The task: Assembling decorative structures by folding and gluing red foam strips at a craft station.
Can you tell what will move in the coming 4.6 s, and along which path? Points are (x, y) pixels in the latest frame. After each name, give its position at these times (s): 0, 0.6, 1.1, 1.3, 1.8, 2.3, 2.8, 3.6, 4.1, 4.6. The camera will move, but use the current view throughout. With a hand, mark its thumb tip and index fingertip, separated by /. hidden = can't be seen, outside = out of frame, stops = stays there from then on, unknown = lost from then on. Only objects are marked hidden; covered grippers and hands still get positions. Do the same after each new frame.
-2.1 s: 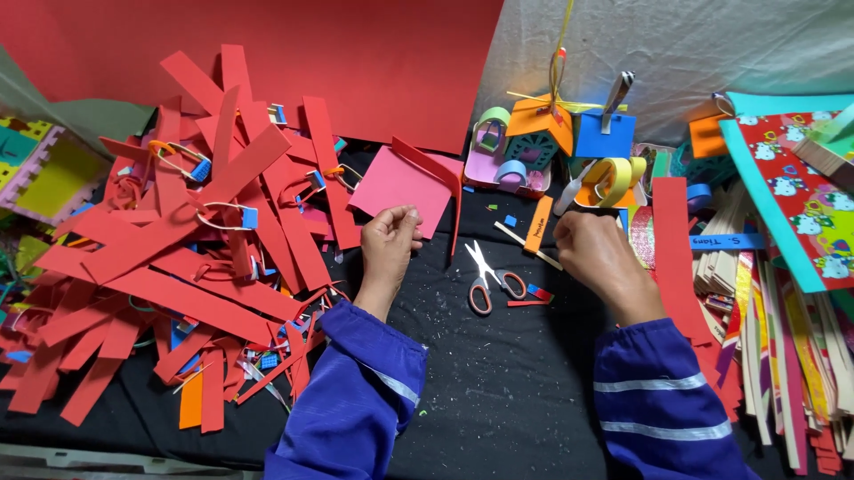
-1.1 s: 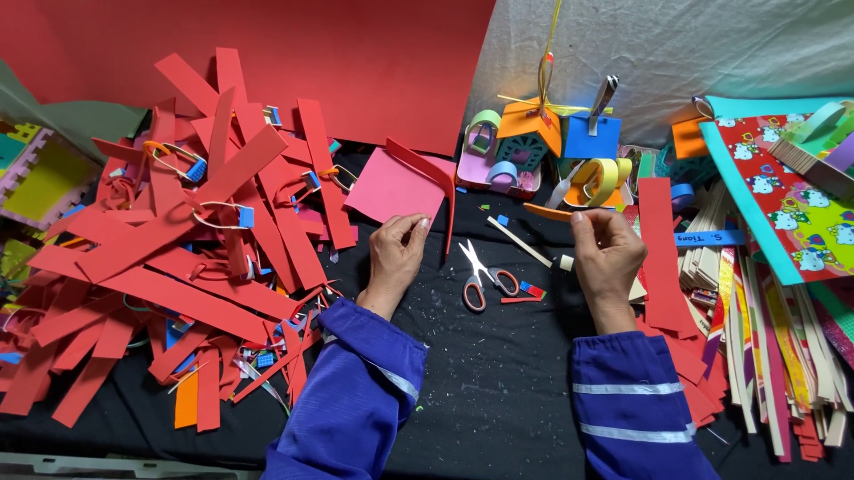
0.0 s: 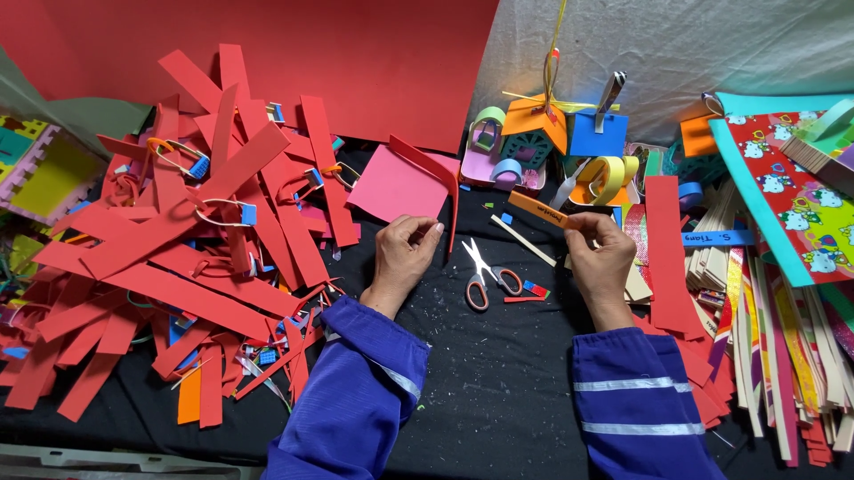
red-handled scissors: (483, 272) (483, 272) (483, 272) (483, 272) (481, 270) (499, 241) stops
thin cream stick: (523, 240) (519, 235) (540, 219) (558, 220) stops
small blue and red scrap: (535, 288) (535, 288) (535, 288) (534, 288) (531, 286) (528, 285) (541, 245) (504, 243) (479, 242) (479, 242)
left hand: (438, 227)/(435, 223) (446, 241)/(442, 232) (400, 229)/(410, 204) (397, 233)/(410, 204) (402, 232)/(412, 207) (407, 228)/(414, 207) (410, 227)/(416, 209) (413, 229)/(420, 214) stops
right hand: (570, 230)/(572, 219) (532, 253)/(536, 242) (545, 239)/(547, 230) (504, 275)/(509, 257) (512, 276)/(502, 259) (533, 294)/(531, 279) (541, 248)/(544, 235) (497, 311)/(488, 298) (499, 224)/(489, 203) (507, 224)/(502, 210)

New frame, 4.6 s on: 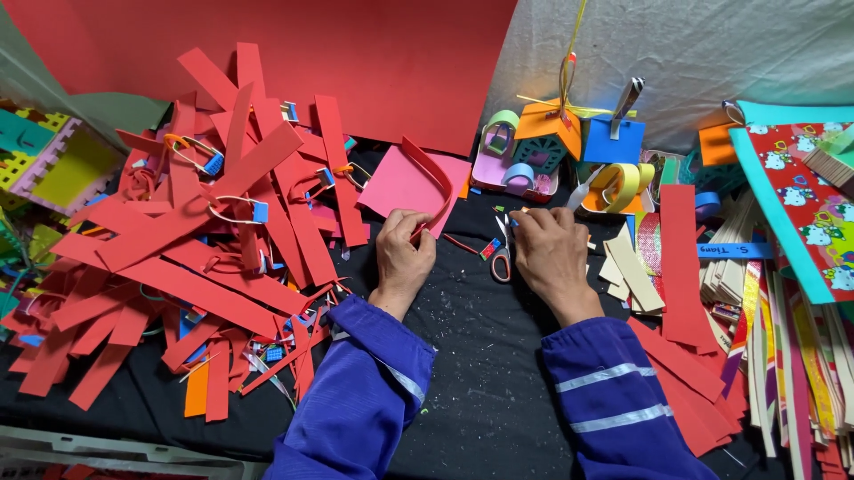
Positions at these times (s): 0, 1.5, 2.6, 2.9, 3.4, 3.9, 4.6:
red-handled scissors: (506, 248) (506, 248) (506, 248) (510, 242) (513, 236) (534, 246) (528, 248)
left hand: (423, 232)/(431, 219) (423, 219)/(422, 216) (459, 238)/(435, 210) (436, 237)/(433, 209) (436, 242)/(445, 215) (459, 243)/(460, 238) (494, 270)/(493, 257)
right hand: (518, 230)/(514, 216) (507, 239)/(510, 233) (479, 260)/(495, 237) (500, 260)/(502, 230) (499, 257)/(496, 244) (473, 254)/(475, 252) (349, 307)/(333, 298)

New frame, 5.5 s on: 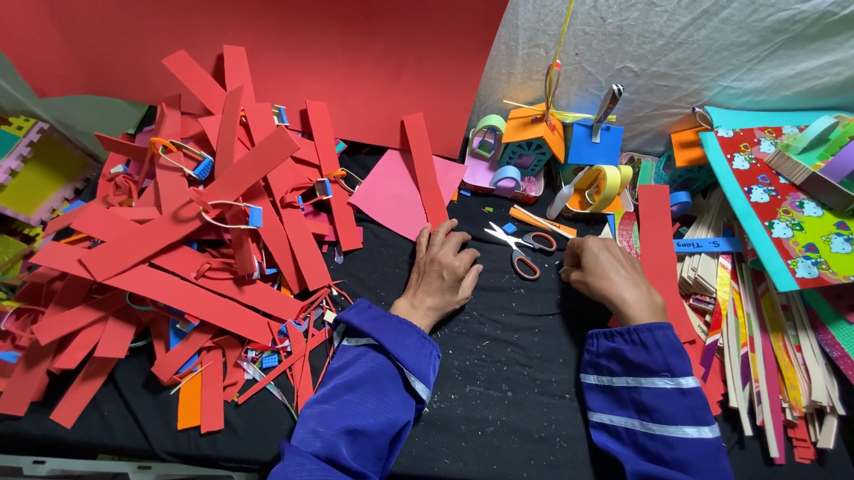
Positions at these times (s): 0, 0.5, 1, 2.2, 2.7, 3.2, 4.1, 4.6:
shiny pink patterned paper strip: (628, 232) (628, 232) (628, 232) (628, 232) (628, 232) (638, 223) (661, 190) (578, 186)
left hand: (479, 267)/(473, 257) (478, 268)/(474, 258) (477, 267)/(471, 259) (479, 252)/(467, 258) (478, 250)/(463, 258) stops
right hand: (570, 275)/(566, 270) (558, 272)/(560, 273) (363, 323)/(326, 303) (553, 213)/(554, 221) (624, 235)/(649, 214) (630, 237)/(645, 217) (655, 207)/(666, 188) (579, 190)/(590, 171)

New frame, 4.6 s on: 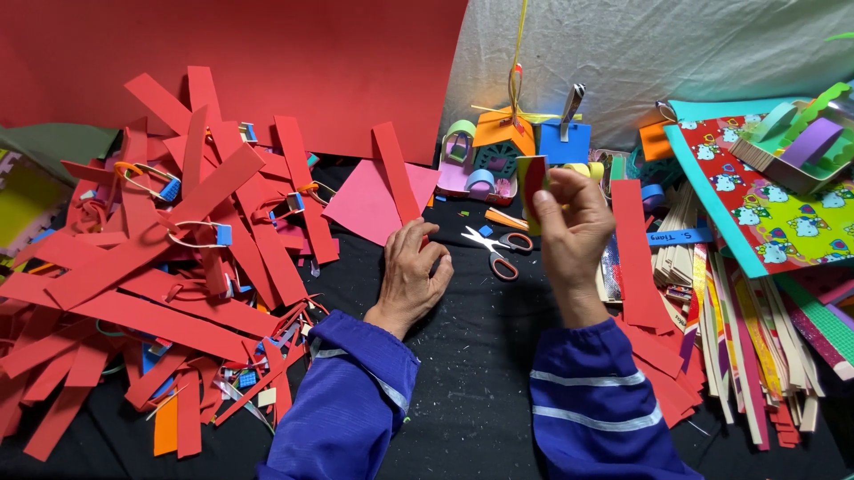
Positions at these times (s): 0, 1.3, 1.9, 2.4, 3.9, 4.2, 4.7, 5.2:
shiny pink patterned paper strip: (532, 187) (445, 255) (444, 257) (445, 257) (451, 258) (454, 259) (452, 260) (444, 260)
left hand: (446, 257)/(442, 259) (435, 256)/(451, 237) (437, 259)/(452, 243) (432, 260)/(451, 245) (432, 258)/(452, 237) (433, 259)/(457, 236) (438, 259)/(455, 238) (437, 259)/(450, 249)
right hand: (542, 190)/(552, 171) (450, 242)/(454, 235) (454, 246)/(456, 247) (452, 248)/(455, 248) (456, 239)/(459, 229) (459, 239)/(461, 231) (457, 243)/(458, 228) (449, 256)/(451, 251)

